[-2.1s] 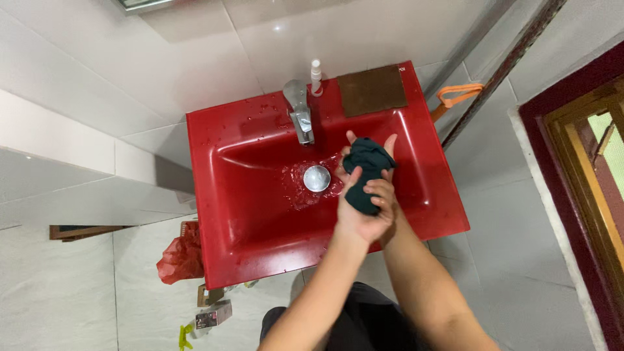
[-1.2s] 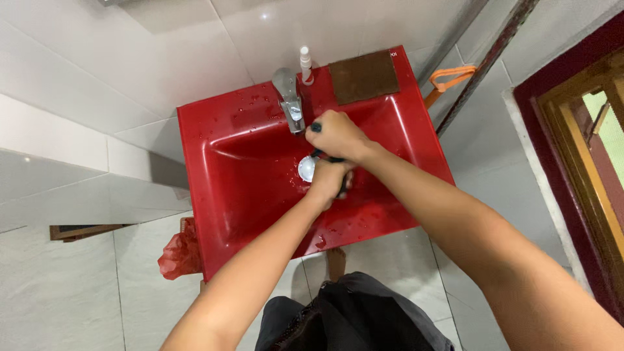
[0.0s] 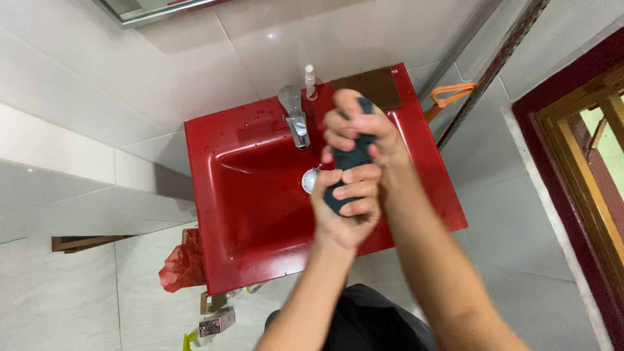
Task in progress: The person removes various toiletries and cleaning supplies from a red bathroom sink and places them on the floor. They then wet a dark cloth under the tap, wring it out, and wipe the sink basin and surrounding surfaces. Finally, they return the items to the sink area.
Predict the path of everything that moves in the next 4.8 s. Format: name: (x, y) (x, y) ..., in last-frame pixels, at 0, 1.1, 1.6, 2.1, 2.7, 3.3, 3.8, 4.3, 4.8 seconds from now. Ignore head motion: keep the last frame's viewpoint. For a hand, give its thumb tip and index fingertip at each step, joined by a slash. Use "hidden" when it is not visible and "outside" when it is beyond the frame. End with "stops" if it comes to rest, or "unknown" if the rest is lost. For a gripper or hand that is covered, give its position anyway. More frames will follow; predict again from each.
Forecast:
dark green cloth: (351, 159) (293, 192) (238, 321) (295, 294) (302, 270) (303, 282) (292, 264) (296, 228) (288, 185)
left hand: (333, 171)/(365, 157) (294, 210)/(286, 197) (218, 331)/(201, 295) (283, 287)/(284, 299) (295, 268)/(301, 260) (281, 272)/(291, 267) (273, 265)/(269, 261) (273, 240)/(267, 244) (266, 235)/(256, 227)
right hand: (347, 114)/(346, 120) (295, 159)/(292, 161) (278, 320)/(259, 271) (299, 290)/(303, 281) (318, 270)/(312, 260) (320, 255)/(309, 260) (313, 232)/(317, 232) (318, 215)/(322, 205) (278, 191)/(282, 168)

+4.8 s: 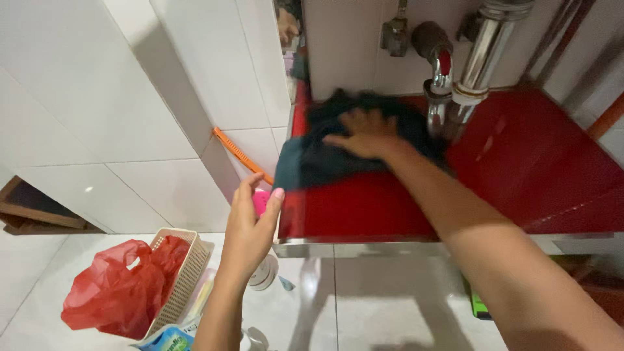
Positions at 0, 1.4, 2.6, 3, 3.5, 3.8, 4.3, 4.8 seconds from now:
dark green cloth: (351, 146) (384, 168) (505, 104) (499, 145) (502, 160) (602, 200) (368, 174) (315, 149)
left hand: (277, 195)/(260, 177) (338, 170)/(309, 146) (437, 167)/(413, 150) (435, 174)/(412, 157) (429, 175)/(409, 158) (435, 175)/(413, 155) (314, 169)/(295, 152) (275, 177)/(231, 163)
right hand: (331, 144)/(348, 117) (383, 189)/(377, 157) (516, 97)/(534, 84) (483, 155)/(474, 129) (471, 182)/(473, 152) (603, 183)/(607, 157) (339, 163)/(349, 132) (263, 190)/(261, 156)

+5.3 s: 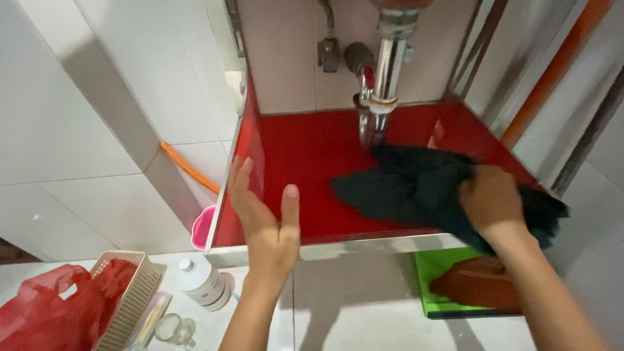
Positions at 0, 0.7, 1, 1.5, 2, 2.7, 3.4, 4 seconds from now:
dark green cloth: (439, 193) (375, 88) (368, 96) (387, 149) (396, 140) (357, 79) (407, 33) (405, 190)
left hand: (290, 189)/(247, 162) (324, 181)/(284, 158) (328, 181)/(290, 157) (327, 185)/(295, 162) (332, 186)/(307, 165) (333, 190)/(308, 167) (328, 191)/(302, 167) (284, 178)/(264, 159)
right hand: (458, 178)/(464, 177) (407, 43)/(411, 46) (359, 112)/(366, 105) (371, 150)/(383, 126) (360, 92)/(363, 100) (361, 78)/(367, 82) (377, 73)/(382, 76) (390, 214)/(397, 204)

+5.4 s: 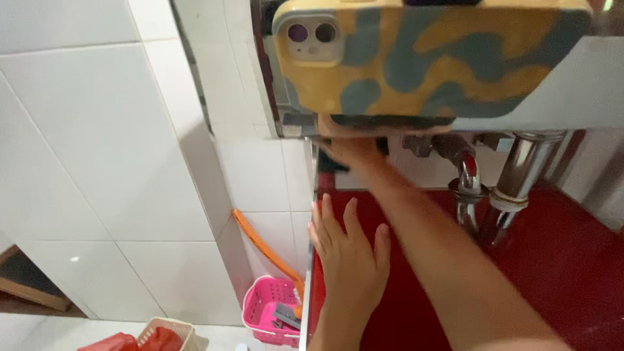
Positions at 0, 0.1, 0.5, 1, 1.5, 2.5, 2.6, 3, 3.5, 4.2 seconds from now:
dark green cloth: (343, 156) (342, 160) (325, 122) (358, 128) (350, 205) (598, 208) (598, 194) (482, 187) (484, 182) (548, 130)
left hand: (384, 228)/(350, 200) (382, 227)/(349, 200) (377, 227)/(344, 203) (373, 227)/(345, 205) (359, 219)/(337, 195) (556, 296)/(509, 259) (550, 289)/(500, 255) (542, 278)/(489, 251) (537, 284)/(486, 253) (531, 282)/(489, 251)
right hand: (317, 145)/(330, 121) (333, 178)/(333, 157) (316, 117)/(324, 118) (362, 150)/(365, 124) (341, 229)/(344, 217) (587, 230)/(594, 210) (568, 206)/(581, 191) (470, 181)/(466, 168) (469, 170)/(473, 152) (560, 110)/(564, 90)

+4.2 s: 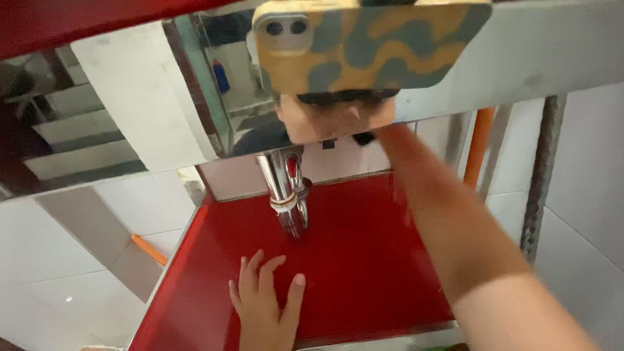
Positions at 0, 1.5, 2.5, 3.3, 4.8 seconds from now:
dark green cloth: (365, 138) (385, 168) (318, 204) (281, 185) (283, 182)
left hand: (299, 276)/(279, 256) (292, 203)/(272, 197) (298, 214)/(281, 203) (304, 225)/(290, 207) (146, 332)/(141, 305)
right hand: (367, 121)/(368, 104) (389, 195)/(392, 193) (294, 135)/(304, 132) (301, 189)/(320, 181) (286, 198)/(300, 185)

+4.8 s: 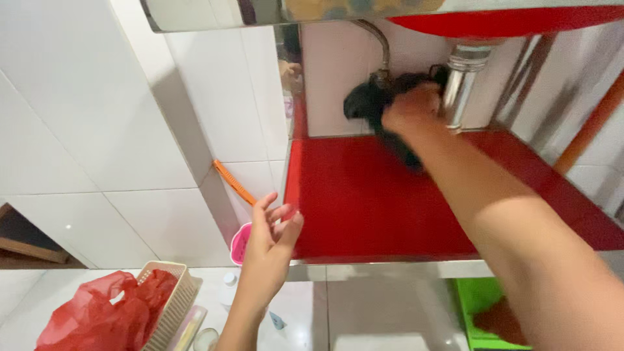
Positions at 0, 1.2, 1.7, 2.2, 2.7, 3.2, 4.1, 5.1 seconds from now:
dark green cloth: (385, 107) (495, 84) (459, 100) (441, 241) (334, 157) (454, 214) (504, 143) (467, 143)
left hand: (295, 219)/(275, 197) (461, 126)/(437, 116) (428, 132)/(431, 120) (369, 213)/(364, 179) (298, 196)/(261, 180) (431, 241)/(415, 204) (473, 211)/(435, 190) (451, 210)/(423, 188)
right hand: (387, 124)/(401, 113) (519, 60)/(491, 51) (512, 71)/(485, 77) (441, 262)/(444, 263) (289, 142)/(311, 137) (454, 211)/(447, 190) (515, 135)/(516, 139) (478, 129)/(480, 120)

